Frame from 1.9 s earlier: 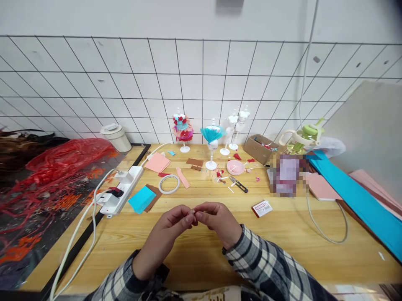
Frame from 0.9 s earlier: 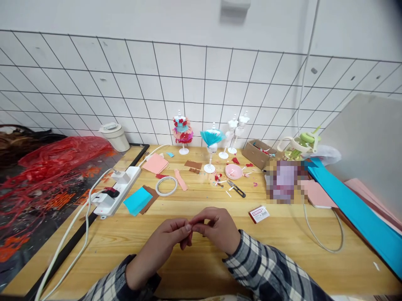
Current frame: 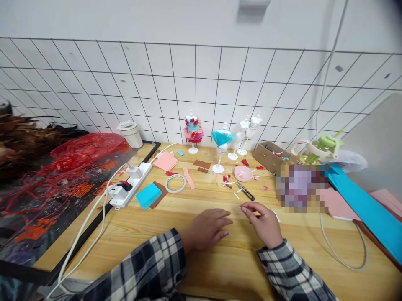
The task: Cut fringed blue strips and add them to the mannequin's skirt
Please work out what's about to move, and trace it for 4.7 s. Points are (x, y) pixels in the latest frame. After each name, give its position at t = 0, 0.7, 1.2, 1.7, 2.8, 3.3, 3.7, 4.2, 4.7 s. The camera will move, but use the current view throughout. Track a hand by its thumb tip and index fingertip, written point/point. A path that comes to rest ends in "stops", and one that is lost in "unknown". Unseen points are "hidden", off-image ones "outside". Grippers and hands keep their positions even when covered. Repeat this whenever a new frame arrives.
blue crepe paper sheet: (148, 196) (148, 196) (148, 196) (148, 196) (127, 206) (139, 205) (150, 205) (206, 199) (193, 197)
black thread snips: (246, 191) (246, 191) (246, 191) (246, 191) (260, 192) (263, 188) (248, 192) (212, 206) (208, 205)
left hand: (227, 234)/(233, 225) (219, 210)/(218, 205) (228, 216)/(227, 206) (221, 213)/(221, 209) (127, 209)/(120, 215) unknown
right hand: (240, 208)/(238, 209) (229, 199)/(227, 198) (230, 200)/(229, 201) (241, 200)/(239, 197) (262, 195)/(261, 192) (254, 186)/(269, 176) (240, 193)/(237, 187) (206, 204)/(201, 199) (199, 204)/(197, 207)

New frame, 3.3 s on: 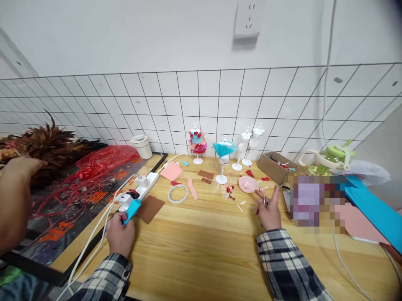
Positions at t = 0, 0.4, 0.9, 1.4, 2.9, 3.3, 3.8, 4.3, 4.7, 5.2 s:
blue crepe paper sheet: (145, 213) (154, 214) (207, 209) (194, 208) (199, 210) (195, 204) (190, 208) (193, 210) stops
black thread snips: (264, 201) (246, 204) (212, 217) (207, 216) (223, 221) (223, 219) (206, 223) stops
right hand: (258, 198)/(275, 187) (242, 205)/(240, 198) (208, 215)/(204, 210) (201, 215)/(199, 217) (224, 201)/(226, 205) (225, 198)/(220, 197) (205, 212)/(199, 220) (206, 213)/(204, 228) stops

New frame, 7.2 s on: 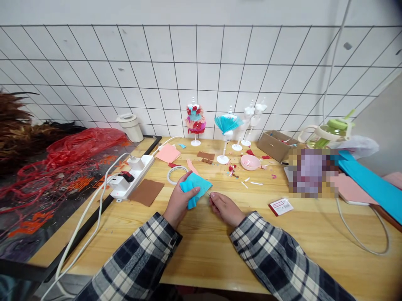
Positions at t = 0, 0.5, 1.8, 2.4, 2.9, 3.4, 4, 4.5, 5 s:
blue crepe paper sheet: (196, 188) (199, 189) hidden (201, 192) (203, 190) (204, 192) (205, 194) (203, 201) (205, 200)

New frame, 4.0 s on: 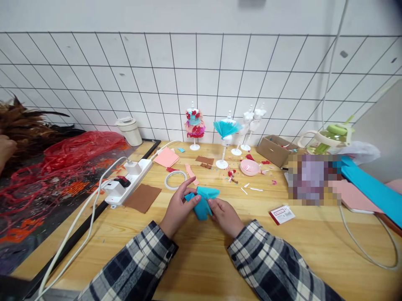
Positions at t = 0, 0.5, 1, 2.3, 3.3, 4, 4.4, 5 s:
blue crepe paper sheet: (203, 201) (201, 208) (203, 208) (207, 213) (204, 216) (187, 232) (151, 187) (141, 192)
small blue paper piece: hidden hidden hidden hidden hidden (214, 196) (203, 205) (202, 211)
black thread snips: hidden hidden hidden hidden (211, 203) (215, 200) (214, 209) (230, 187)
left hand: (201, 197)/(195, 179) (201, 197)/(192, 178) (203, 201)/(194, 176) (209, 207)/(202, 180) (203, 205)/(197, 179) (196, 214)/(202, 194) (152, 181)/(153, 172) (192, 210)/(200, 203)
right hand: (208, 200)/(210, 213) (208, 199)/(210, 212) (207, 202)/(208, 214) (206, 204)/(209, 216) (211, 205)/(215, 204) (218, 203)/(214, 202) (213, 211)/(208, 191) (228, 192)/(228, 182)

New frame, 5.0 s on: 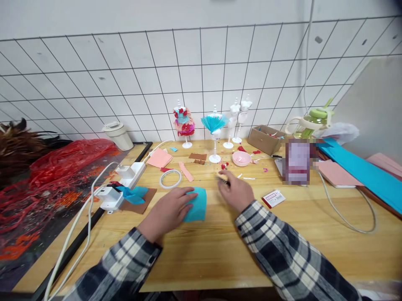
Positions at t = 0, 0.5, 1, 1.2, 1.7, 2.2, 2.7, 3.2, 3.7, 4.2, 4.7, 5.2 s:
small blue paper piece: (197, 205) (196, 188) (196, 195) (199, 195) (201, 193) (202, 193) (202, 193) (201, 195) stops
black thread snips: (223, 179) (233, 175) (242, 182) stops
left hand: (188, 205)/(195, 198) (198, 195)/(201, 181) (196, 203)/(198, 200) (198, 212)/(199, 208) (197, 207)/(200, 208) (196, 199)/(199, 194) (199, 203)/(200, 206) (196, 200)/(202, 195) (194, 202)/(199, 199) (196, 204)/(199, 206) (195, 201)/(200, 199) (201, 206)/(199, 206)
right hand: (221, 184)/(221, 175) (233, 178)/(231, 170) (206, 214)/(200, 206) (207, 214)/(205, 209) (205, 208)/(205, 205) (209, 201)/(205, 196) (207, 202)/(206, 196) (208, 201)/(205, 201) (207, 199)/(206, 199) (206, 201)/(206, 198) (207, 202)/(204, 198) (208, 201)/(204, 194)

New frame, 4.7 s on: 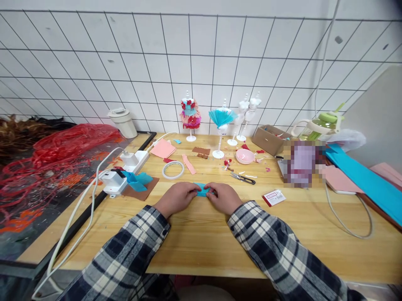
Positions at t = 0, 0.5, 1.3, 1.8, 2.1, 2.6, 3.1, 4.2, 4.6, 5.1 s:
small blue paper piece: (202, 190) (203, 190) (202, 191) (201, 192) (203, 193) (201, 193) (202, 195) (202, 192) (201, 179) (197, 180)
left hand: (196, 193)/(201, 192) (202, 198)/(200, 198) (197, 194)/(200, 193) (195, 193)/(200, 191) (198, 195)/(200, 198) (199, 196)/(201, 195) (198, 193)/(200, 192) (189, 189)/(198, 191) (202, 187)/(202, 188) (206, 189)/(204, 188)
right hand: (208, 195)/(204, 191) (209, 195)/(205, 187) (207, 196)/(206, 197) (209, 194)/(207, 194) (208, 195)/(205, 191) (205, 196)/(205, 196) (208, 195)/(208, 193) (208, 192)/(207, 199) (207, 187)/(209, 189) (205, 190)/(205, 192)

